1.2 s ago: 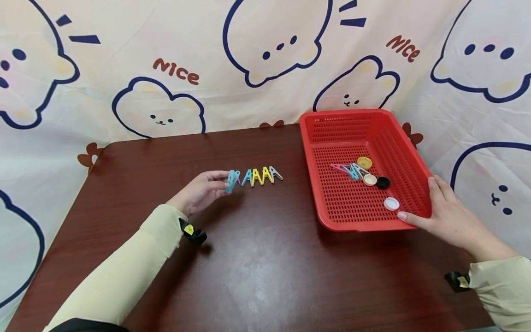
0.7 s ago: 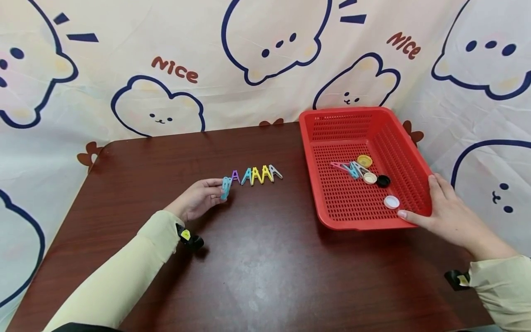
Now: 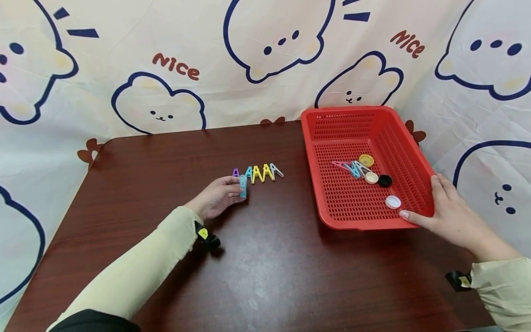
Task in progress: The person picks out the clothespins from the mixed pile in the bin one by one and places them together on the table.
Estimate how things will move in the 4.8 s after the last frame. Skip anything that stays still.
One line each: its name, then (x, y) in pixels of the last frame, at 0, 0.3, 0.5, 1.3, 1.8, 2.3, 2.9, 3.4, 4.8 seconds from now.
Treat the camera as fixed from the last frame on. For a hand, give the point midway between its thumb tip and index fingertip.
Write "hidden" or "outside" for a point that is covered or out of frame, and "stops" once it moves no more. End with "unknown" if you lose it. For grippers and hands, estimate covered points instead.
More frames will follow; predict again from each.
light blue clothespin: (243, 186) (265, 188) (271, 188) (286, 194) stops
left hand: (239, 186) (259, 187) (265, 189) (276, 190) (285, 190) (284, 184) (287, 197) (276, 149) (367, 139)

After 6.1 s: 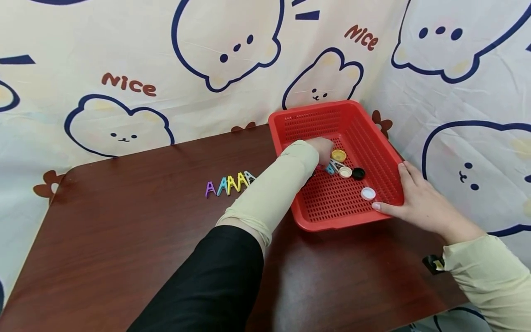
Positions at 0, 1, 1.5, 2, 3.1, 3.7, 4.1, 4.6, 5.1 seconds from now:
pink clothespin: hidden hidden hidden hidden (316, 124) (300, 115) (288, 117) (265, 122) (244, 144)

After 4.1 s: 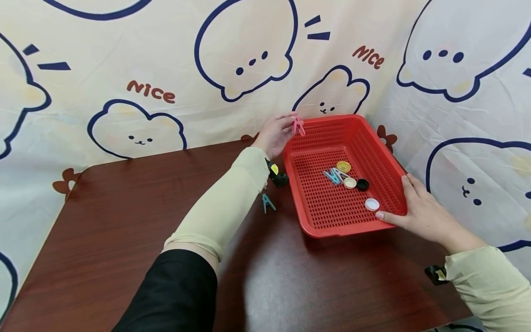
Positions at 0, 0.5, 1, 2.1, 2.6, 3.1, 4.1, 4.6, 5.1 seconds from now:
pink clothespin: (298, 126) (276, 131) (255, 151) (243, 201) (250, 208) (256, 205) (262, 206) stops
left hand: (291, 115) (271, 120) (252, 140) (241, 190) (247, 198) (251, 199) (264, 150) (323, 156) (348, 168)

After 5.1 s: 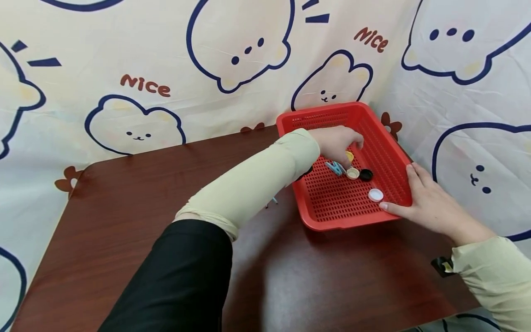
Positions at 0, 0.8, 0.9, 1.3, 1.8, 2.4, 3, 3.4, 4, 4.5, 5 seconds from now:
light blue clothespin: (334, 169) (334, 169) (334, 169) (334, 169) hidden hidden (346, 158) (350, 151) (327, 136) (270, 141) (224, 165)
left hand: (350, 160) (344, 163) (343, 164) (341, 171) (333, 169) (334, 165) (347, 150) (350, 140) (326, 125) (267, 130) (222, 155)

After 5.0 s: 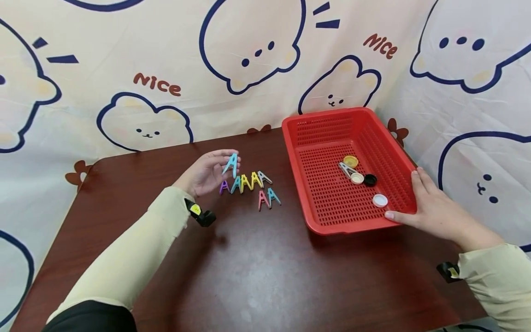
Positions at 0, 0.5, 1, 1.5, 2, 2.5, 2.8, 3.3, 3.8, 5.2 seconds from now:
light blue clothespin: (231, 164) (236, 191) (239, 204) (245, 206) (248, 205) (250, 203) stops
left hand: (229, 155) (233, 183) (236, 196) (241, 197) (244, 196) (244, 196) (244, 197) (244, 193) (243, 163) (347, 132)

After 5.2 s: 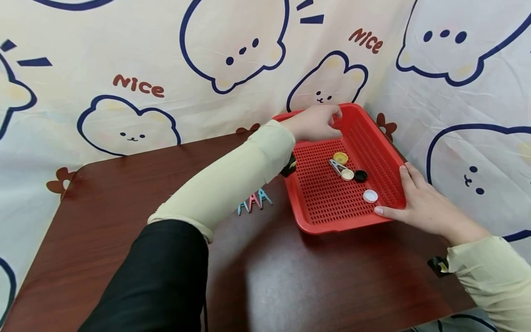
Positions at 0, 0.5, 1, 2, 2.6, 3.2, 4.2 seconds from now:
white clothespin: (337, 167) (337, 167) (337, 167) (337, 167) (343, 176) (348, 167) (333, 133)
left hand: (335, 129) (355, 151) (347, 158) (336, 167) (334, 178) (340, 169) (330, 128)

